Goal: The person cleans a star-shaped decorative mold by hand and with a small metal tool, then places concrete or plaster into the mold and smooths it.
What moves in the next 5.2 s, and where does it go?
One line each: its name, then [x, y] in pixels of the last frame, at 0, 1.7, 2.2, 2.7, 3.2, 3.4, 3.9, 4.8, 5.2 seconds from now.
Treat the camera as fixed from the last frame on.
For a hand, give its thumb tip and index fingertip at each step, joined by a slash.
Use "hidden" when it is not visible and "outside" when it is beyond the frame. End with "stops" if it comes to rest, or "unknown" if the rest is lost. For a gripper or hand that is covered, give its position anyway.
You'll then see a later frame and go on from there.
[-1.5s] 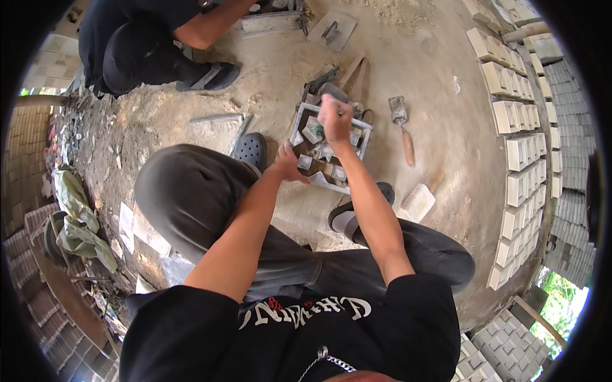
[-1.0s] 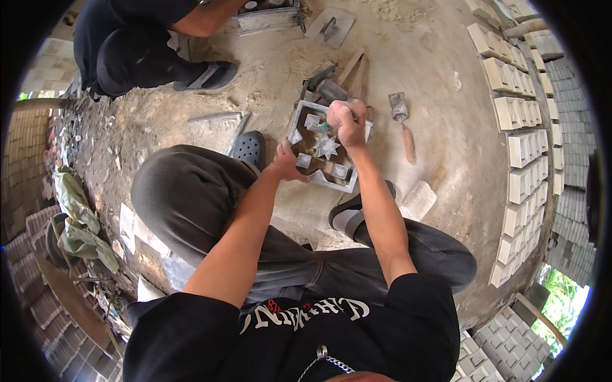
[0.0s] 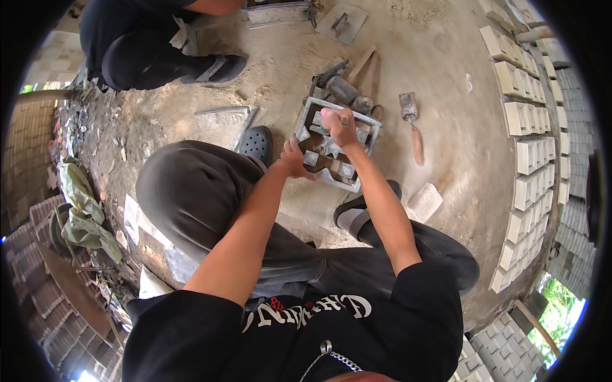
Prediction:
metal tamping tool with green band: [335, 132] [345, 127] [349, 117] [344, 113] [349, 126] [355, 116] [348, 122] stops
right hand: [326, 105]/[330, 124] [344, 97]/[347, 116] [347, 97]/[347, 116] [333, 102]/[332, 105] [341, 105]/[348, 121] [349, 96]/[354, 115] [346, 99]/[349, 116] [351, 101]/[356, 120] [338, 103]/[346, 119]

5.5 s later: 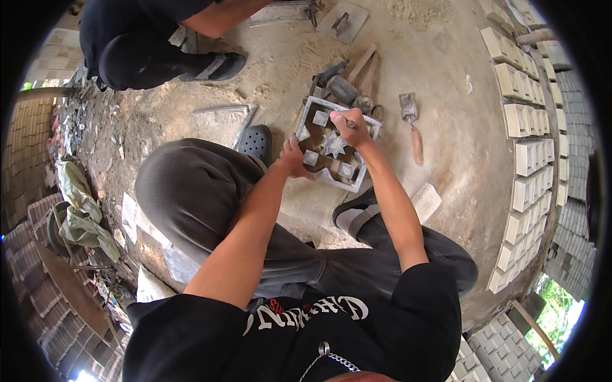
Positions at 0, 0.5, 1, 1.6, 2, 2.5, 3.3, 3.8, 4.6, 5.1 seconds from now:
metal tamping tool with green band: [342, 130] [344, 122] [349, 118] [345, 113] [341, 116] [337, 110] [337, 117] [344, 120] [383, 131] [360, 118]
left hand: [315, 181]/[288, 136] [315, 182]/[290, 136] [315, 182]/[290, 136] [316, 181]/[291, 137] [318, 181]/[292, 136] [318, 179]/[292, 136] [316, 182]/[289, 137] [313, 180]/[288, 133] [334, 153]/[298, 118] [328, 154]/[284, 130]
right hand: [332, 112]/[345, 123] [334, 108]/[346, 120] [345, 93]/[347, 108] [340, 92]/[343, 107] [335, 90]/[336, 105] [332, 87]/[336, 101] [335, 90]/[337, 112] [342, 98]/[343, 116] [398, 99]/[388, 123] [361, 93]/[363, 116]

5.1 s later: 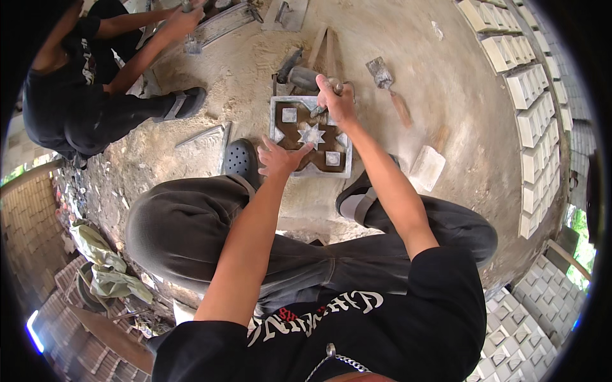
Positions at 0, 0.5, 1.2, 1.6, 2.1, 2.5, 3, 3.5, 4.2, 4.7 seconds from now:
right hand: [317, 77]/[327, 99] [320, 81]/[330, 101] [320, 83]/[335, 105] [335, 79]/[342, 99] [316, 84]/[330, 103] [322, 89]/[330, 106] [315, 87]/[325, 105] [319, 85]/[327, 101] [329, 75]/[333, 95] [327, 76]/[328, 99]

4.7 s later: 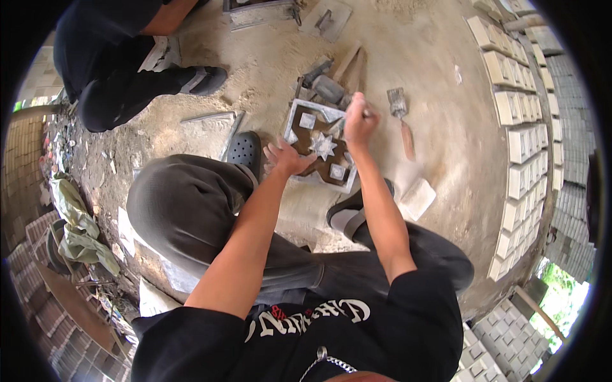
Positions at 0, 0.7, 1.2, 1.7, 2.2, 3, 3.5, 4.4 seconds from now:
metal tamping tool with green band: [349, 122] [339, 125] [350, 115] [342, 128] [341, 120] [343, 128] [335, 125] [370, 147]
right hand: [358, 96]/[352, 116] [349, 96]/[345, 112] [372, 90]/[359, 110] [351, 110]/[356, 129] [349, 101]/[348, 119] [348, 111]/[350, 128] [347, 100]/[340, 117] [377, 126]/[378, 151]

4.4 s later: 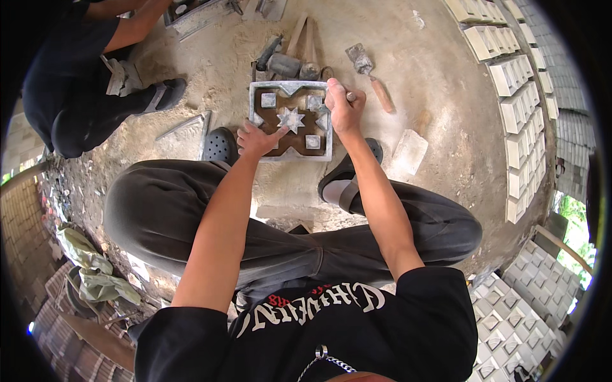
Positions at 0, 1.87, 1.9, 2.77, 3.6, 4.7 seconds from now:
metal tamping tool with green band: [331, 104] [317, 114] [316, 111] [318, 110] [341, 113] [316, 122]
left hand: [287, 131]/[244, 123] [291, 164]/[279, 122] [291, 163]/[279, 121] unknown
right hand: [331, 81]/[340, 106] [315, 93]/[319, 109] [313, 91]/[317, 106] [319, 88]/[318, 107] [374, 103]/[371, 124] [314, 109]/[320, 122]

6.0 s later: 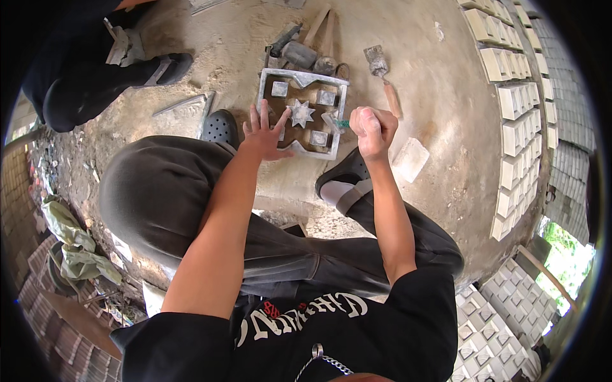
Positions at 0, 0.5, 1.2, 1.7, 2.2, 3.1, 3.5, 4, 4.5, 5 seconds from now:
metal tamping tool with green band: [348, 124] [343, 130] [342, 126] [345, 120] [344, 115] [345, 120] [347, 111] [345, 116] [345, 118] [334, 119]
right hand: [363, 113]/[365, 131] [338, 118]/[347, 133] [347, 109]/[350, 129] [351, 102]/[349, 122] [347, 91]/[342, 110] [343, 101]/[340, 116] [344, 104]/[344, 118] [359, 93]/[351, 112] [359, 96]/[354, 117] [332, 103]/[335, 118]

